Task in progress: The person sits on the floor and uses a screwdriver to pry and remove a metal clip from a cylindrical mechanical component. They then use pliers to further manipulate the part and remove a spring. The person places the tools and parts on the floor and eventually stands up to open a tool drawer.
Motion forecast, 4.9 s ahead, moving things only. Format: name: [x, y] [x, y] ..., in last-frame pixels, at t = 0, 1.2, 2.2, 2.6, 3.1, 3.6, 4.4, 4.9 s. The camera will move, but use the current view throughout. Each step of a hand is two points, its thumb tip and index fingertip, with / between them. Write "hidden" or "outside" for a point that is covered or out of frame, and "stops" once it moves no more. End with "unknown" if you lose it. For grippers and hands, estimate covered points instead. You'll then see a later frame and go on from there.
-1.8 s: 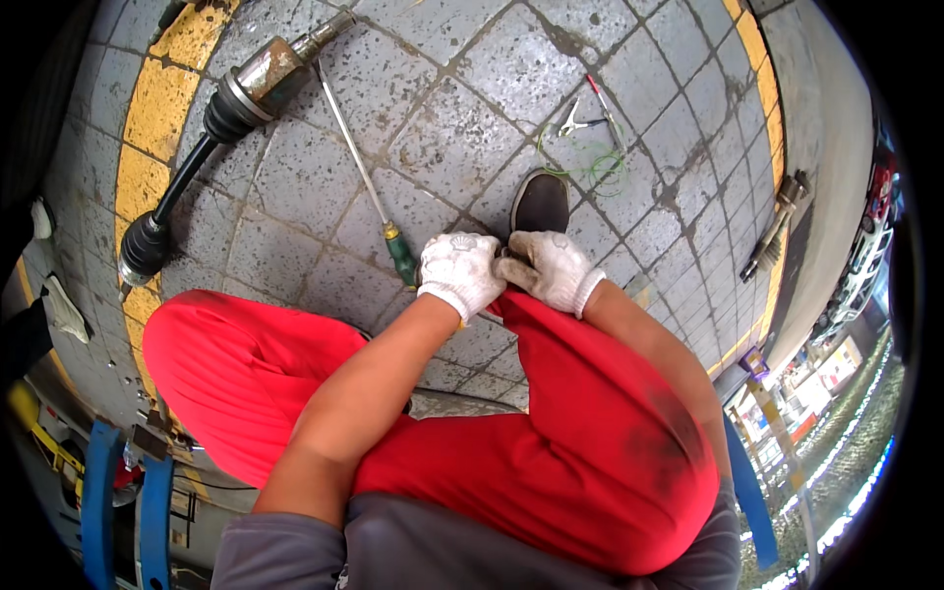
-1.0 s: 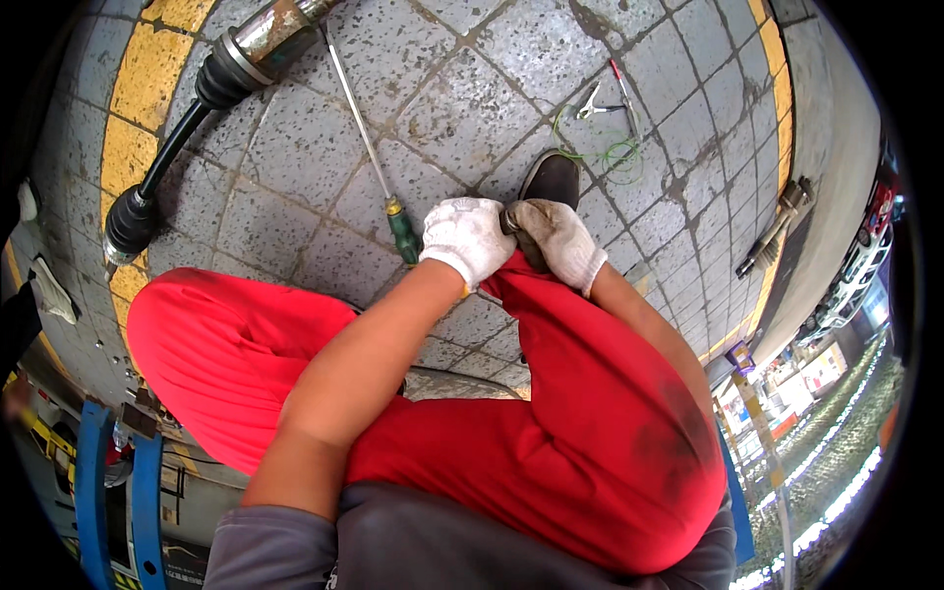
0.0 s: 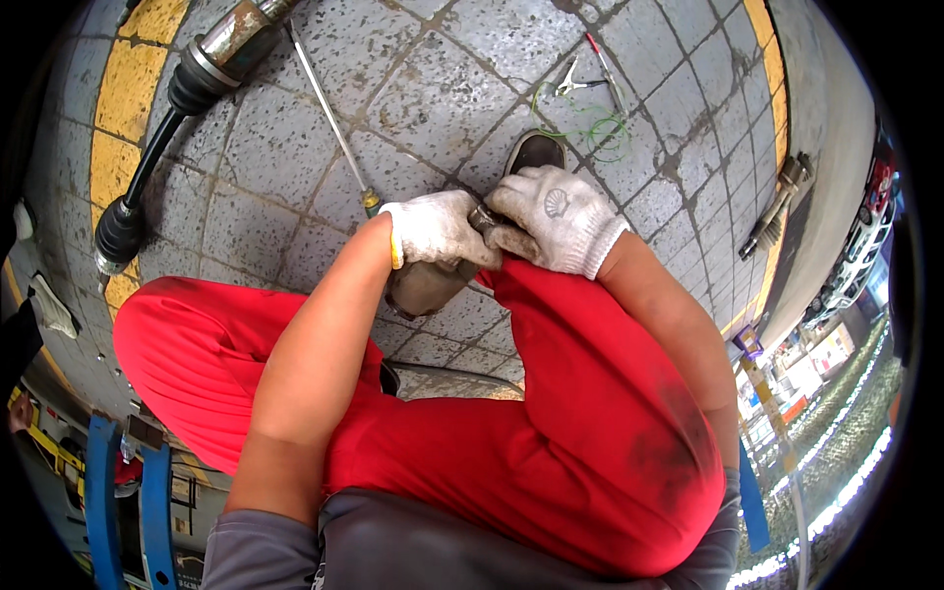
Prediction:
long green-handled screwdriver: [345, 147] [356, 137] [465, 167] [472, 155] [471, 186] [484, 211] [506, 172] [496, 194]
cylindrical metal CV joint housing with splined shaft: [437, 274] [305, 209] [358, 184] [360, 183] [380, 183] [415, 175] stops
left hand: [493, 265]/[475, 262] [306, 147]/[286, 170] [372, 129]/[373, 135] [380, 130]/[382, 134] [396, 129]/[401, 130] [411, 119]/[379, 122] [432, 174]/[385, 145] [420, 170]/[383, 139]
right hand: [494, 238]/[499, 211] [379, 201]/[401, 197] [555, 242]/[552, 212] [588, 245]/[577, 203] [659, 315]/[634, 243] [646, 322]/[630, 266] [663, 277]/[630, 216] [655, 299]/[626, 240]

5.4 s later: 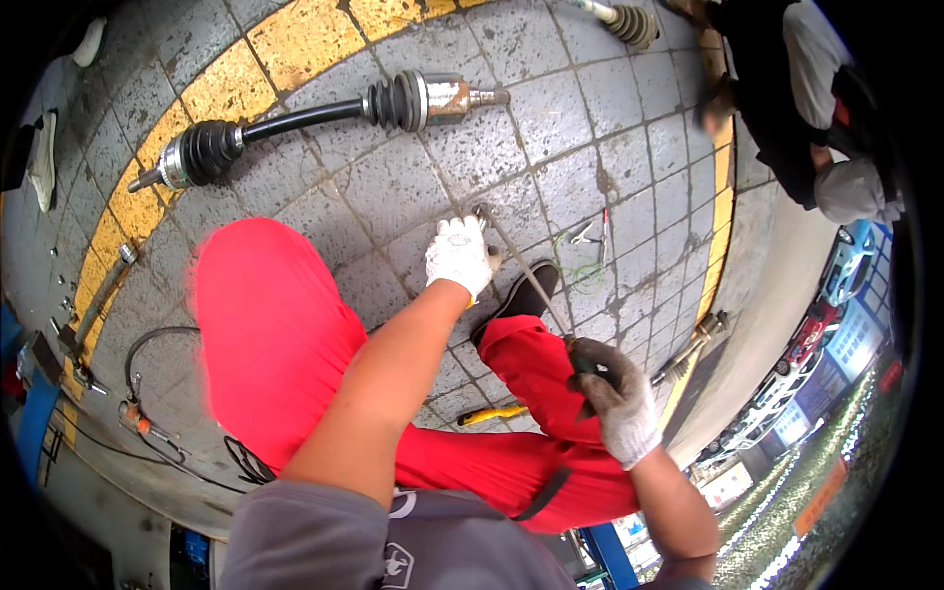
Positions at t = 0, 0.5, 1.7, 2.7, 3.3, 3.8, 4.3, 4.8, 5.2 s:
long green-handled screwdriver: [546, 299] [517, 307] [568, 270] [581, 261] [582, 326] [566, 315] [562, 309] [558, 312] [558, 319]
cylindrical metal CV joint housing with splined shaft: [481, 248] [489, 242] [479, 242] [476, 239] [482, 243] [471, 272] stops
left hand: [498, 256]/[467, 219] [501, 255]/[475, 223] [503, 256]/[473, 224] [501, 250]/[467, 221] [501, 259]/[477, 224] [495, 237]/[467, 220] [498, 237]/[469, 219] [497, 234]/[472, 212] [515, 230]/[483, 207]
right hand: [588, 380]/[579, 346] [534, 396]/[533, 361] [601, 316]/[589, 296] [605, 284]/[591, 268] [613, 385]/[614, 356] [597, 389]/[589, 366] [592, 386]/[584, 363] [593, 394]/[586, 368] [592, 402]/[589, 375]

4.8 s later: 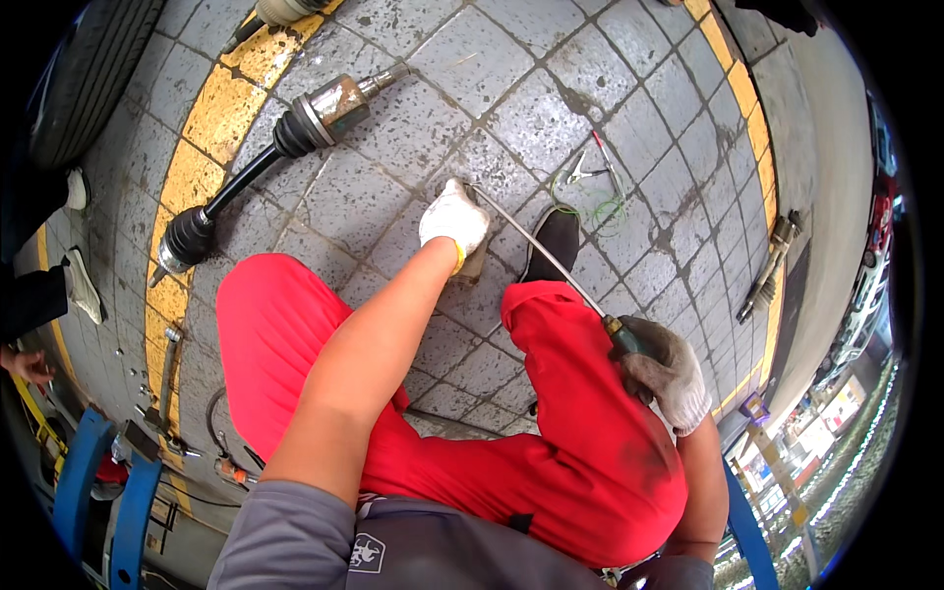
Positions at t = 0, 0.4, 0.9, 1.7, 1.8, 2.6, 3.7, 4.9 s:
long green-handled screwdriver: [561, 270] [565, 278] [570, 276] [557, 253] [554, 254] [498, 230] [495, 190] [485, 124]
cylindrical metal CV joint housing with splined shaft: [472, 257] [470, 253] [476, 254] [499, 256] [498, 256] [484, 164] [520, 217] [516, 200]
left hand: [484, 205]/[456, 192] [495, 194]/[462, 183] [494, 197]/[471, 190] [534, 220]/[531, 204] [535, 222]/[529, 209] [508, 144]/[490, 150] [541, 232]/[552, 204] [528, 220]/[530, 190]
right hand: [627, 361]/[618, 328] [630, 371]/[625, 336] [635, 377]/[632, 342] [606, 362]/[609, 307] [605, 362]/[608, 307] [453, 347]/[507, 259] [572, 247]/[561, 234] [523, 217]/[532, 204]

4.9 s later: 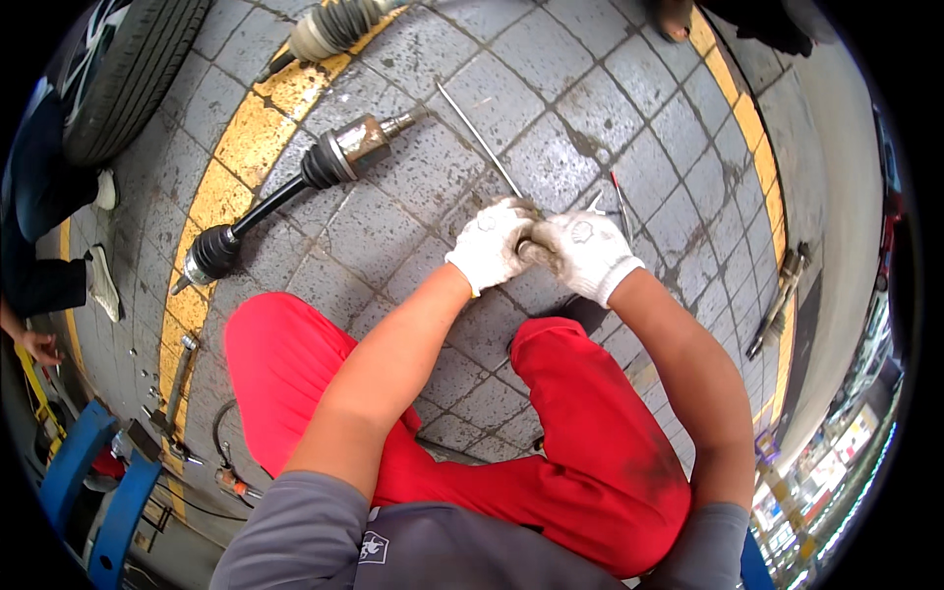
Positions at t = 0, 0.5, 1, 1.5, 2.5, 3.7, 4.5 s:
cylindrical metal CV joint housing with splined shaft: [524, 240] [526, 246] [540, 214] [502, 274] [504, 278] [528, 241] [524, 258]
left hand: [535, 260]/[537, 230] [535, 253]/[533, 234] [548, 227]/[536, 218] [533, 252]/[515, 244] [537, 264]/[515, 252] [534, 250]/[515, 246] [526, 268]/[512, 261]
right hand: [528, 256]/[538, 244] [533, 250]/[544, 250] [552, 207]/[551, 218] [531, 214]/[526, 230] [522, 256]/[537, 243] [543, 224]/[534, 239] [534, 241]/[531, 259]

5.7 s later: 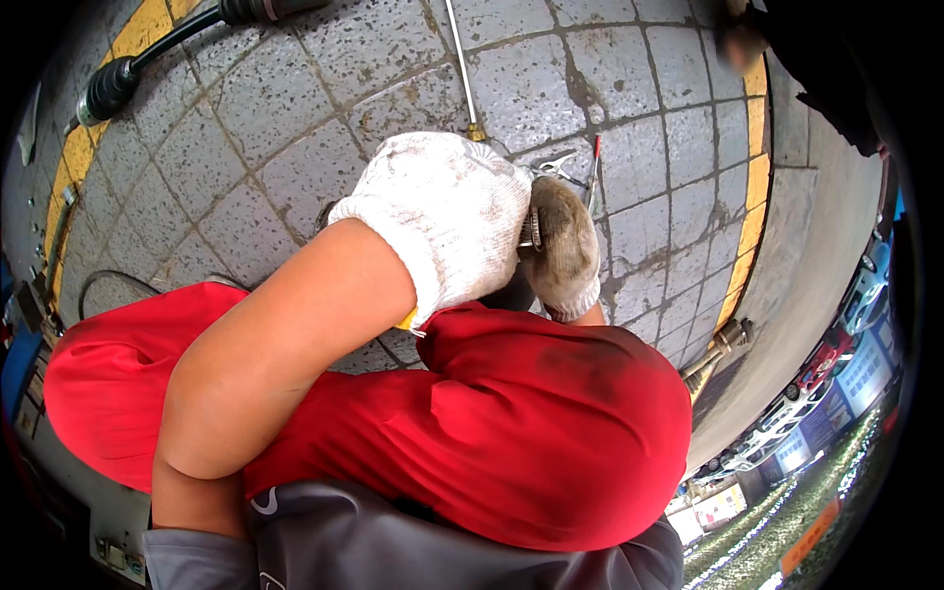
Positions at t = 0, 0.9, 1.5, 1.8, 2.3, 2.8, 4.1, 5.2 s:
long green-handled screwdriver: [465, 77] [465, 77] [465, 77] [465, 77] [465, 77] [464, 67] [485, 64] [192, 122]
cylindrical metal CV joint housing with splined shaft: [522, 230] [564, 317] [649, 407] [600, 367] [405, 189] [378, 164] [218, 186] [221, 225]
left hand: [491, 234]/[474, 216] [503, 242]/[486, 237] [486, 255]/[504, 235] [490, 238]/[497, 229] [411, 134]/[371, 131] [404, 129]/[362, 121] [331, 173]/[289, 150] [332, 143]/[329, 138]
right hand: [517, 238]/[527, 190] [512, 197]/[504, 174] [499, 225]/[500, 168] [492, 199]/[492, 163] [564, 213]/[567, 202] [467, 180]/[504, 137] [727, 168]/[674, 79] [359, 64]/[307, 36]

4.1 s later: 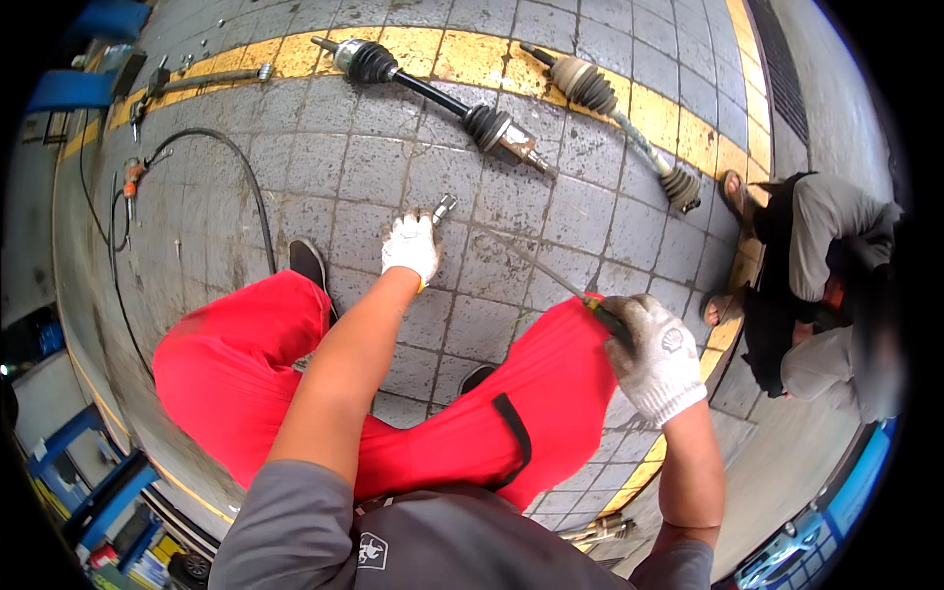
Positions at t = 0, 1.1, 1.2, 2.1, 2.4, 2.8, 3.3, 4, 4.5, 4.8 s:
long green-handled screwdriver: [558, 277] [431, 191] [429, 194] [422, 197] [410, 178] [411, 194] [405, 196] [440, 212] [436, 197] [437, 142]
cylindrical metal CV joint housing with splined shaft: [432, 224] [411, 239] [412, 241] [418, 243] [423, 249] [423, 245] [423, 244] [455, 234] [480, 250] [483, 265]
left hand: [437, 247]/[424, 215] [449, 232]/[446, 227] [451, 232]/[448, 227] [458, 233]/[456, 229] [460, 232]/[456, 236] [460, 232]/[456, 231] [459, 232]/[456, 229] [490, 259]/[453, 233] [516, 264]/[471, 254] [425, 221]/[416, 209]
right hand: [614, 342]/[610, 305] [533, 255]/[521, 224] [530, 258]/[518, 226] [523, 272]/[512, 231] [497, 222]/[496, 200] [508, 262]/[504, 230] [498, 243]/[499, 232] [523, 255]/[522, 239] [518, 282]/[519, 259] [514, 272]/[519, 262]

